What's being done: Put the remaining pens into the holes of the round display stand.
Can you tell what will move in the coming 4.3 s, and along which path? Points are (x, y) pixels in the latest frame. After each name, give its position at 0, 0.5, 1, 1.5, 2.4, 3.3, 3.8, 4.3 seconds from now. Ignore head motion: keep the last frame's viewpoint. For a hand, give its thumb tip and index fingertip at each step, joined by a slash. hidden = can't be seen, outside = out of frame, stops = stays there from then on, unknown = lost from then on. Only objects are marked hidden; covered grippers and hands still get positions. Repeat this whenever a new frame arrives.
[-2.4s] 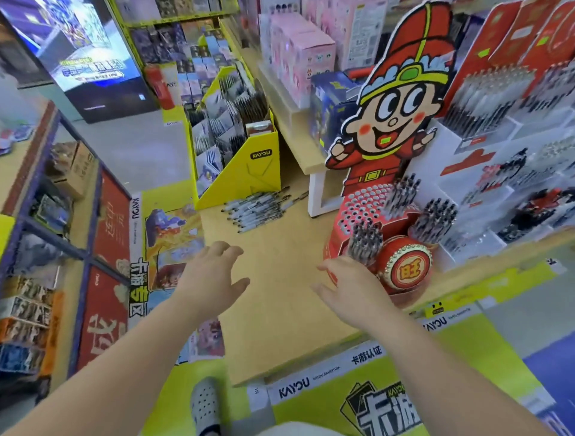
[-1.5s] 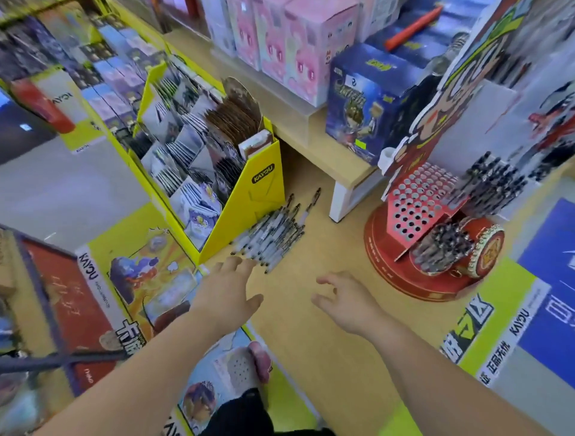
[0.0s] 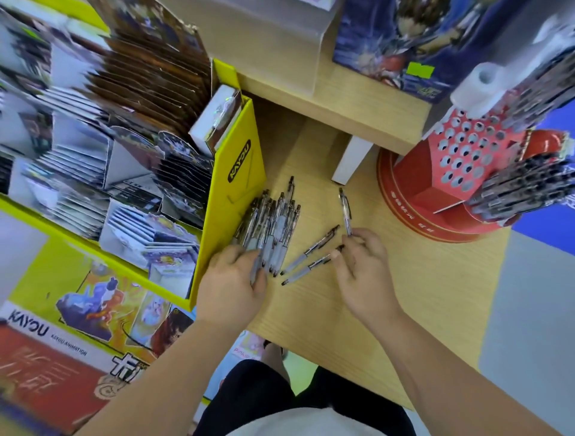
bunch of grey gel pens: (266, 229) (279, 231) (287, 235) (312, 248) (346, 266) (335, 269) (328, 268) (327, 269)
left hand: (257, 274)/(254, 258) (262, 254)/(246, 229) (269, 252)/(246, 229) (302, 255)/(285, 241) (355, 271)/(343, 263) (338, 265)/(329, 253) (337, 264)/(329, 253) (345, 263)/(333, 256)
right hand: (333, 250)/(339, 245) (305, 256)/(305, 243) (307, 261)/(311, 242) (340, 256)/(340, 246) (369, 262)/(375, 263) (359, 273)/(370, 278) (352, 272)/(362, 283) (338, 284)/(352, 292)

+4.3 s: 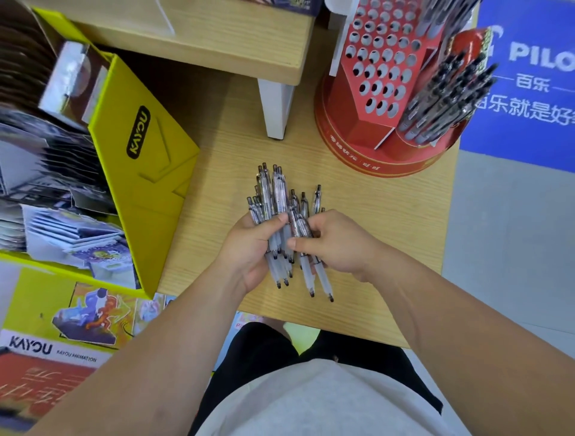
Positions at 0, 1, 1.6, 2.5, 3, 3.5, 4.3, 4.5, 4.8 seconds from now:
bunch of grey gel pens: (277, 229) (327, 236) (529, 290) outside outside outside outside outside outside
grey gel pen: hidden (411, 251) outside outside outside outside outside outside outside
left hand: (289, 218)/(281, 214) (359, 233)/(319, 210) (567, 270)/(526, 256) outside outside outside outside outside outside
right hand: (283, 241)/(304, 246) (360, 228)/(369, 211) (574, 237)/(551, 243) outside outside outside outside outside outside

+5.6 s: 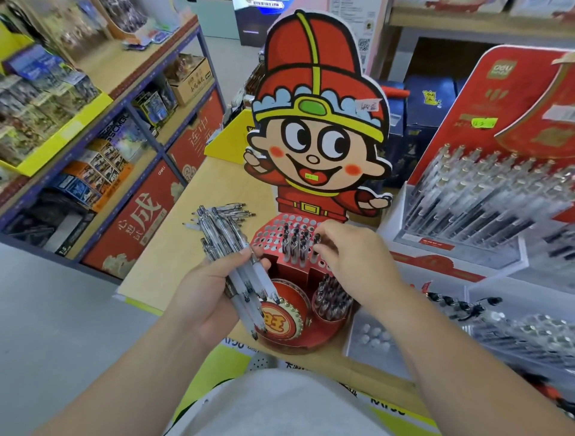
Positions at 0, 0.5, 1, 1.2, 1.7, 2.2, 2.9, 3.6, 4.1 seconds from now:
bunch of grey gel pens: (235, 268) (241, 268) (235, 245) (227, 246) (227, 241) (231, 239) (218, 236) (218, 230) (217, 229)
grey gel pen: hidden hidden hidden (240, 251) (242, 253) (243, 247) (263, 218) (263, 223) (268, 228)
left hand: (253, 251)/(263, 252) (255, 251)/(263, 249) (252, 256)/(262, 248) (238, 263)/(254, 251) (235, 252)/(250, 242) (240, 252)/(254, 240) (230, 228)/(239, 232) (231, 225)/(236, 225) (230, 225)/(233, 223)
right hand: (314, 243)/(318, 236) (315, 243)/(318, 232) (272, 217)/(277, 213) (254, 226)/(261, 228) (263, 230)/(264, 225) (258, 217)/(267, 217) (273, 212)/(269, 202) (270, 219)/(271, 209) (275, 225)/(275, 215)

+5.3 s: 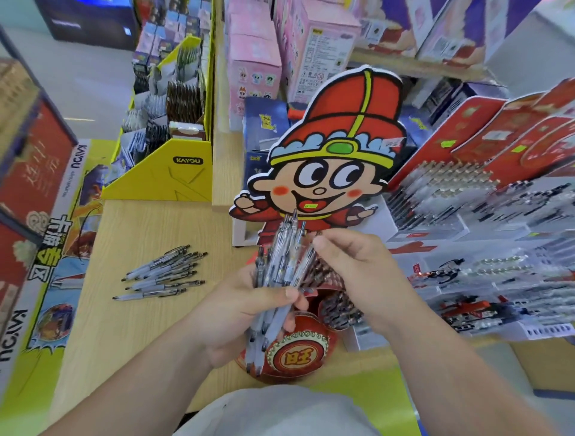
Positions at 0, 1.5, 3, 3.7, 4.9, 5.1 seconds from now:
bunch of grey gel pens: (274, 289) (277, 285) (297, 298) (317, 296) (274, 286) (269, 288)
grey gel pen: (292, 289) (333, 261) (330, 264) hidden hidden hidden
grey gel pen: hidden hidden hidden (327, 270) (327, 252) (327, 251)
left hand: (303, 293)/(303, 287) (302, 275)/(296, 261) (321, 279)/(313, 287) (342, 288)/(338, 295) (298, 269)/(292, 265) (289, 269)/(288, 267)
right hand: (315, 240)/(302, 251) (335, 251)/(335, 245) (336, 253)/(327, 248) (353, 233)/(349, 228) (336, 237)/(325, 229) (335, 238)/(324, 231)

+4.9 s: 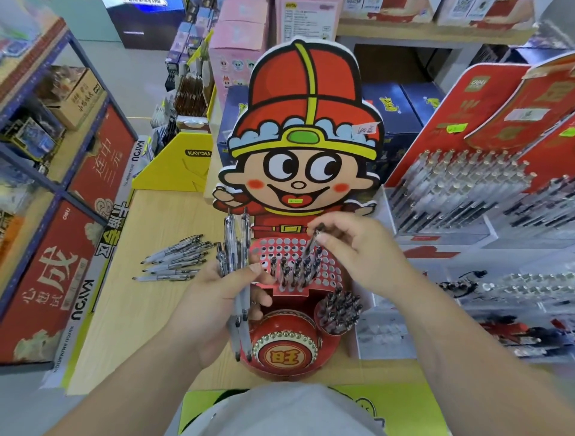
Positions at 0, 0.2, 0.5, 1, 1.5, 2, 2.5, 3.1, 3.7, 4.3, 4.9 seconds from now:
bunch of grey gel pens: (237, 283) (237, 284) (240, 287) (237, 288) (236, 288) (235, 288) (240, 288) (251, 293) (221, 296) (225, 285) (224, 284)
grey gel pen: (307, 252) (308, 250) (306, 257) (305, 263) (305, 267) (301, 262) (300, 263) hidden hidden hidden hidden
grey gel pen: hidden hidden hidden hidden hidden (245, 255) (254, 255) (275, 270) (308, 221) (294, 254) (291, 264)
left hand: (262, 268)/(263, 262) (260, 267)/(262, 264) (262, 271)/(266, 268) (259, 270)/(264, 266) (258, 270)/(262, 266) (259, 271)/(263, 269) (272, 271)/(275, 262) (283, 292)/(291, 284) (251, 265)/(233, 281) (239, 253)/(240, 261) (245, 251)/(250, 260)
right hand: (319, 235)/(307, 226) (319, 236)/(307, 228) (313, 247)/(300, 237) (314, 250)/(297, 246) (308, 247)/(300, 237) (307, 250)/(298, 246) (305, 251)/(294, 244) (296, 221)/(298, 225) (335, 195)/(333, 193) (298, 243)/(300, 241) (288, 253)/(294, 251)

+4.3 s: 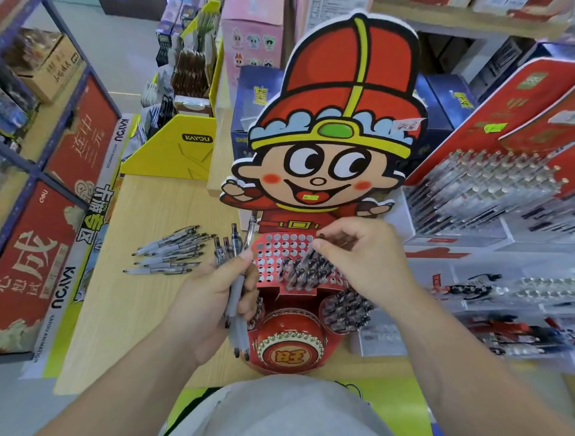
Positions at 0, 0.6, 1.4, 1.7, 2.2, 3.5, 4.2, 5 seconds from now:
bunch of grey gel pens: (236, 288) (236, 287) (240, 295) (220, 292) (219, 292) (230, 301) (242, 320) (204, 298)
grey gel pen: (243, 265) (245, 265) (267, 274) (306, 219) (293, 252) hidden hidden hidden
grey gel pen: hidden hidden hidden hidden hidden (244, 276) (270, 295) (279, 246)
left hand: (252, 253)/(251, 262) (259, 252)/(263, 260) (278, 276)/(267, 293) (238, 255)/(257, 256) (234, 260)/(255, 253) (254, 263)/(260, 275) (280, 288)/(287, 294) (222, 255)/(228, 259)
right hand: (313, 242)/(315, 240) (301, 253)/(308, 250) (295, 235)/(293, 233) (344, 197)/(341, 194) (305, 235)/(304, 227) (298, 231)/(292, 218) (292, 268)/(278, 253) (294, 230)/(287, 221)

